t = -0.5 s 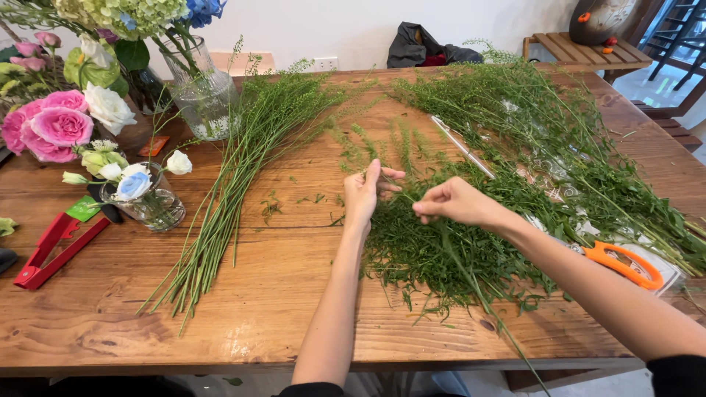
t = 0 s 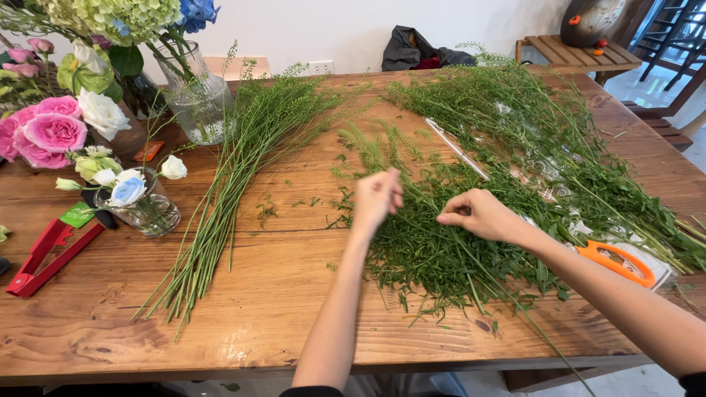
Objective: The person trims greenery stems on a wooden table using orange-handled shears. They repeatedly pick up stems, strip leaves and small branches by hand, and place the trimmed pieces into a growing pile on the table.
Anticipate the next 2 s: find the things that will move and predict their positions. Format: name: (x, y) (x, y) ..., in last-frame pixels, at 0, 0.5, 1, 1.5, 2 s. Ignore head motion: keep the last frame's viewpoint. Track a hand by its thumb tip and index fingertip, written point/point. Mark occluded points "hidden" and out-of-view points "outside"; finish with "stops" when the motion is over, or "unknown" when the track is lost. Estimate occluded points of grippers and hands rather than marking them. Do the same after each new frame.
long green leafy stem: (481, 266) (484, 260) (494, 258) (511, 250) (490, 258)
left hand: (396, 167)/(402, 189) (399, 170)/(405, 198) (357, 158)/(371, 181) (388, 169)/(398, 180) (402, 176)/(403, 164)
right hand: (438, 223)/(439, 224) (440, 216)/(441, 217) (424, 204)/(426, 209) (457, 201)/(454, 197) (438, 204)/(431, 193)

